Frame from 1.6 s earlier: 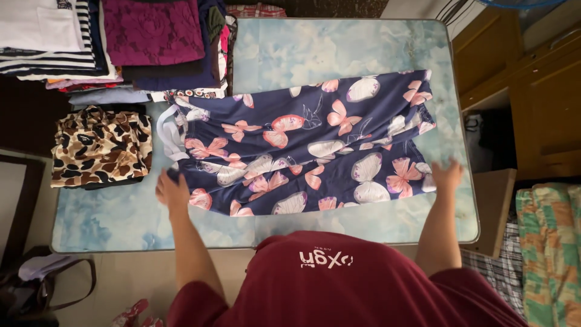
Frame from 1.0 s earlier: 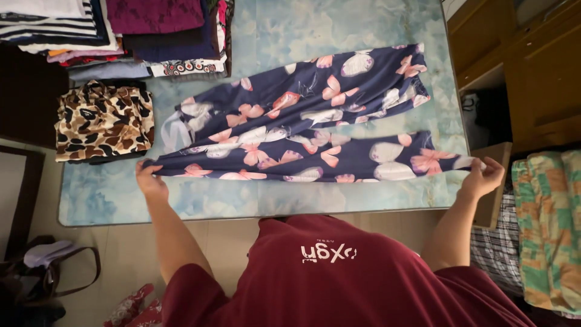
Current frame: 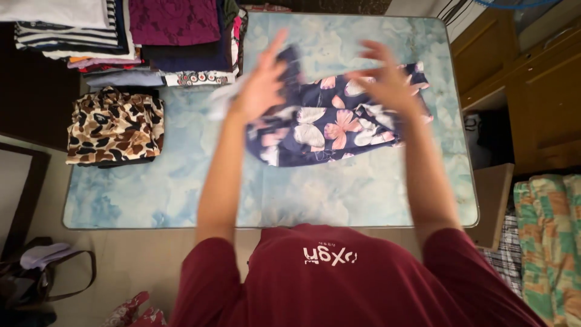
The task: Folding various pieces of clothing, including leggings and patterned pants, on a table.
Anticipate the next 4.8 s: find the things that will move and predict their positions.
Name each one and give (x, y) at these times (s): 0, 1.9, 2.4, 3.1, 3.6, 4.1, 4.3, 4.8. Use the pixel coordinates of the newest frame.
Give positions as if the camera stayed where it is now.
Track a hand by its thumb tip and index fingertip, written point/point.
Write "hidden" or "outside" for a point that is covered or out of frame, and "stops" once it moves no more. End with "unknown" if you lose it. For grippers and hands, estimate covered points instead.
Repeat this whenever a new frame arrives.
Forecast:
navy butterfly-print pants: (318, 123) (370, 72) (365, 79) (359, 87) (339, 108) (333, 112) (319, 112) (310, 118)
right hand: (349, 79)/(364, 42) (485, 52)/(489, 53) unknown

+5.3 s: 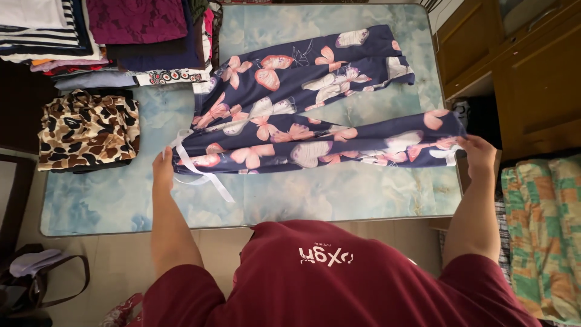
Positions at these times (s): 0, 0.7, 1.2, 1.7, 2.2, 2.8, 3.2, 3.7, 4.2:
navy butterfly-print pants: (295, 118) (296, 127) (302, 125) (295, 132) (298, 132) (306, 132) (305, 123) (300, 127) (300, 123)
left hand: (167, 145)/(172, 147) (166, 161)/(162, 166) (180, 171)/(168, 163) (210, 104)/(190, 102) (189, 93)/(186, 98) (195, 121)/(169, 119) (202, 171)/(181, 175) (193, 148)/(187, 150) (167, 145)/(180, 137)
right hand: (461, 137)/(465, 134) (467, 175)/(468, 164) (442, 175)/(458, 162) (410, 81)/(403, 87) (440, 54)/(446, 49) (432, 111)/(448, 108) (407, 163)/(404, 181) (424, 171)/(452, 181) (422, 176)/(421, 184)

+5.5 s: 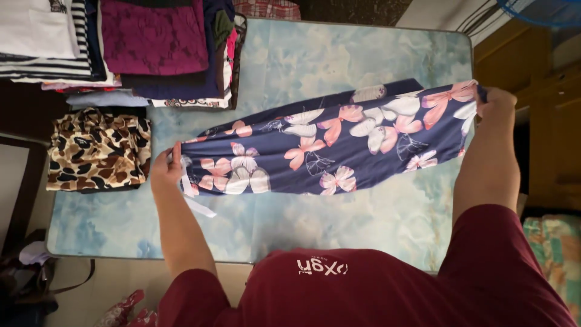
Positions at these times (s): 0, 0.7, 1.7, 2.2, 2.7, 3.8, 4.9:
navy butterfly-print pants: (322, 150) (312, 147) (332, 133) (319, 166) (318, 177) (371, 180) (375, 180)
left hand: (167, 148)/(173, 146) (195, 162)/(168, 163) (167, 119)/(176, 117) (191, 155)/(177, 148) (196, 147)/(193, 149) (320, 173)/(296, 157) (310, 145)/(307, 131)
right hand: (485, 84)/(483, 82) (435, 127)/(470, 134) (517, 146)/(545, 140) (458, 193)/(466, 195) (424, 173)/(445, 164) (433, 177)/(451, 162) (408, 193)/(394, 153)

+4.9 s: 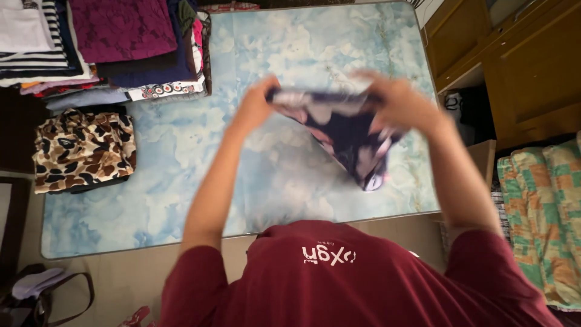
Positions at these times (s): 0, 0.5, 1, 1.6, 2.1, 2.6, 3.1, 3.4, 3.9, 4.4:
navy butterfly-print pants: (345, 127) (307, 46) (295, 134) (294, 125) (292, 124) (232, 136) (0, 139) (86, 125) (58, 111) (58, 111)
right hand: (371, 120)/(353, 86) outside/(391, 1) (350, 178)/(333, 175) (310, 107)/(314, 84) (313, 120)/(333, 110) (266, 104)/(259, 108) (111, 98)/(110, 95) (150, 118)/(161, 113) (143, 131)/(138, 104) (213, 128)/(220, 117)

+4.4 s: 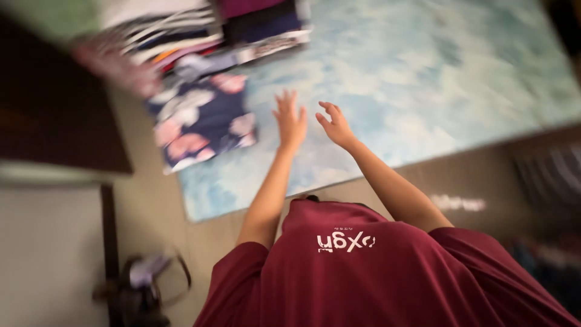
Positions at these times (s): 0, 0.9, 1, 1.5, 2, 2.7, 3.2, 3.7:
black daisy-print pants: hidden outside outside outside outside outside (570, 244) (473, 127)
left hand: (304, 111)/(293, 94) outside outside outside outside outside (563, 188)/(574, 165) (454, 172)/(453, 170)
right hand: (319, 118)/(321, 106) outside outside outside outside outside outside outside

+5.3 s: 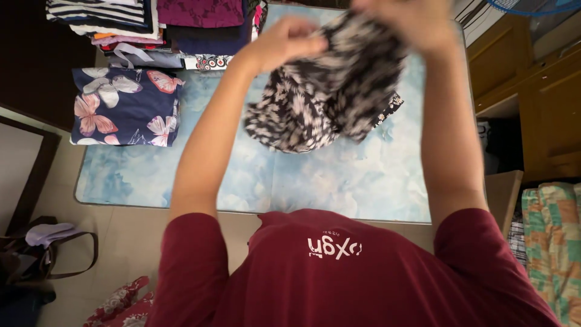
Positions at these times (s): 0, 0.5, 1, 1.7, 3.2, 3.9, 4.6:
black daisy-print pants: (327, 91) (326, 73) (344, 67) (528, 97) (339, 128) (348, 123) (359, 144)
right hand: (360, 23)/(368, 0) (436, 45)/(444, 32) (482, 37)/(499, 19) (465, 3)/outside (373, 86)/(376, 69) (331, 71)/(330, 53) (480, 98)/(482, 96)

